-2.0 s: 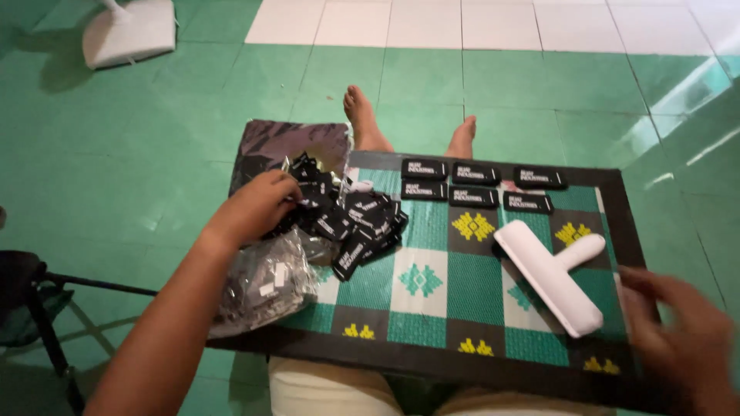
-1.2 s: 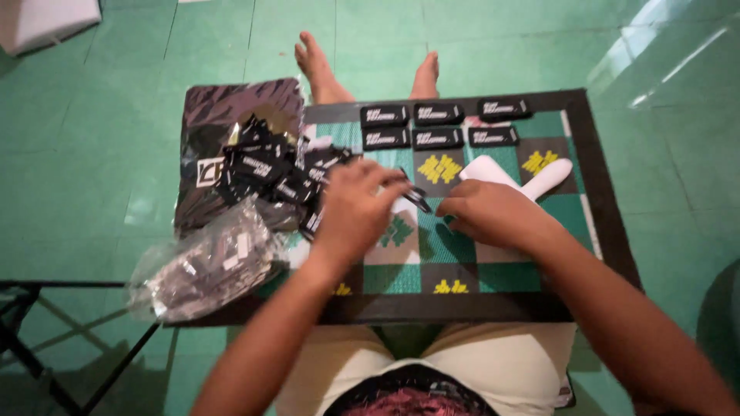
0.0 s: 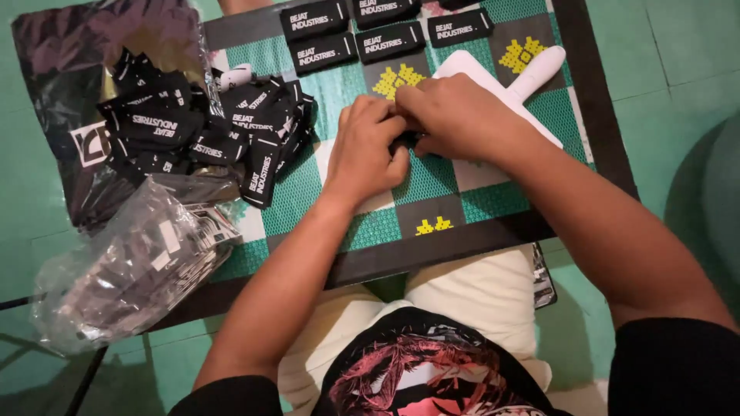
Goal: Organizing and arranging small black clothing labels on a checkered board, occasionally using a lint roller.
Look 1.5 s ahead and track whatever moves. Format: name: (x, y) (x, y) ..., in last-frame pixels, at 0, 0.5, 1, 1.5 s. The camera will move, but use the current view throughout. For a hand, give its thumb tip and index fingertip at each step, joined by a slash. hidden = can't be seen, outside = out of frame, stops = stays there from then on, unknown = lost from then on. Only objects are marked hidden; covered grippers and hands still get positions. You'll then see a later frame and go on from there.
small stack of black clothing labels: (407, 134) (373, 132) (372, 116) (387, 115)
left hand: (400, 144)/(406, 131) (376, 136)/(377, 129) (354, 135)/(364, 106) (385, 140)/(377, 109)
right hand: (427, 148)/(415, 111) (393, 133)/(383, 113) (404, 121)/(394, 107) (415, 138)/(413, 116)

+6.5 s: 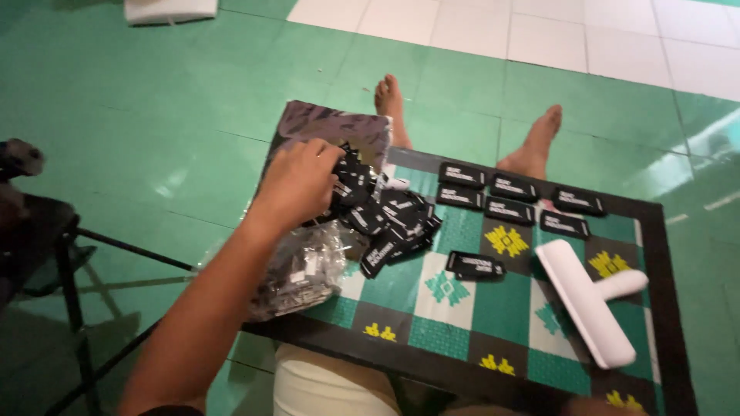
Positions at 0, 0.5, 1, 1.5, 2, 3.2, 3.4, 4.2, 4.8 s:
small stack of black clothing labels: (475, 266) (462, 258) (476, 245) (478, 242) (472, 242) (467, 243) (464, 243) (464, 248) (470, 246)
left hand: (333, 180)/(336, 155) (441, 279)/(446, 257) (465, 264)/(464, 231) (464, 253)/(458, 244) (456, 248)/(458, 240) (453, 237)/(455, 229) (450, 237)/(457, 228) (453, 241)/(462, 232) (450, 241)/(459, 225)
right hand: outside (465, 269)/(460, 250) (473, 245)/(480, 242) (481, 237)/(486, 239) (486, 243)/(487, 238) (478, 255)/(474, 230) (480, 250)/(474, 231) (484, 243)/(479, 230) (488, 243)/(482, 229)

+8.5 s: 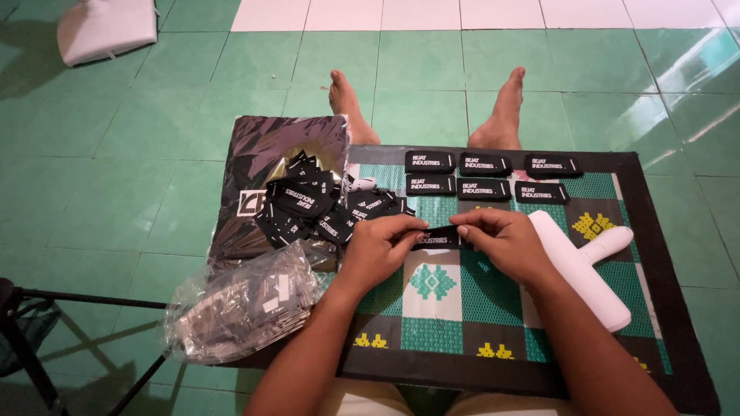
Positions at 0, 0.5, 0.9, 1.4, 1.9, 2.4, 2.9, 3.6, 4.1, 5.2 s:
small stack of black clothing labels: (435, 238) (435, 246) (436, 250) (439, 259) (443, 260) (434, 265) (431, 263) stops
left hand: (420, 232)/(428, 228) (420, 240)/(422, 240) (428, 244)/(425, 240) (432, 268)/(431, 261) (428, 269)/(424, 260) (415, 273)/(404, 267) (413, 272)/(413, 265) (418, 261)/(409, 266) (418, 264)/(414, 266) (422, 308)/(414, 275)
right hand: (463, 229)/(453, 218) (459, 237)/(452, 230) (457, 240)/(451, 234) (461, 249)/(457, 246) (465, 251)/(461, 246) (461, 256)/(451, 246) (453, 255)/(443, 250) (451, 253)/(443, 248) (451, 254)/(447, 245) (442, 265)/(440, 253)

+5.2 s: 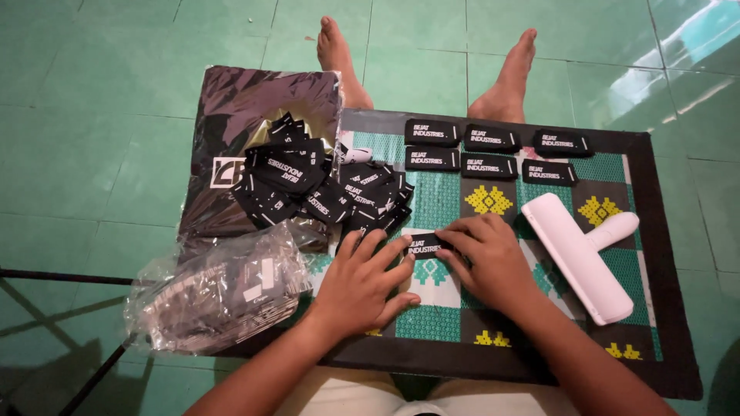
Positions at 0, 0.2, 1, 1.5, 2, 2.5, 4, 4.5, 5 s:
white lint roller: (582, 254) (582, 254) (574, 261) (463, 272) (459, 271) (462, 271) (461, 272) (464, 270) (509, 274)
left hand: (420, 298)/(411, 261) (421, 301)/(409, 261) (419, 306)/(408, 264) (401, 284)/(408, 263) (412, 295)/(409, 261) (417, 306)/(413, 257) (415, 314)/(412, 258) (413, 312)/(413, 252) (416, 323)/(415, 253)
right hand: (440, 250)/(438, 236) (452, 250)/(451, 238) (559, 267)/(565, 211) (434, 271)/(448, 220) (428, 268)/(432, 219) (434, 268)/(438, 219) (425, 267)/(433, 218) (429, 266)/(432, 217) (475, 266)/(480, 218)

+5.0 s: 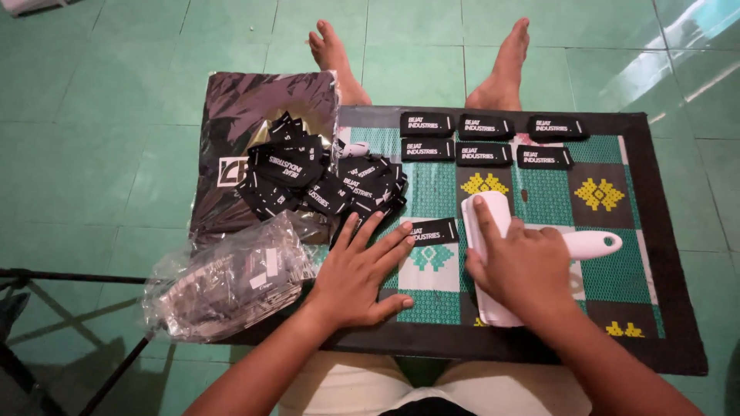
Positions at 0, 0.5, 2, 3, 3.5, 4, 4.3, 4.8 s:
white lint roller: (506, 254) (460, 253) (469, 252) (518, 258) (459, 258) (475, 257) (510, 259) (576, 223)
small stack of black clothing labels: (432, 232) (417, 234) (423, 233) (434, 233) (415, 234) (428, 234) (433, 234) (436, 234)
left hand: (416, 303)/(414, 238) (416, 303)/(414, 238) (417, 301)/(413, 238) (415, 295)/(415, 240) (410, 289)/(414, 240) stops
right hand: (473, 248)/(476, 202) (430, 252)/(431, 202) (435, 251)/(440, 203) (482, 255)/(493, 205) (425, 254)/(427, 209) (443, 251)/(440, 207) (479, 259)/(479, 212) (553, 221)/(552, 159)

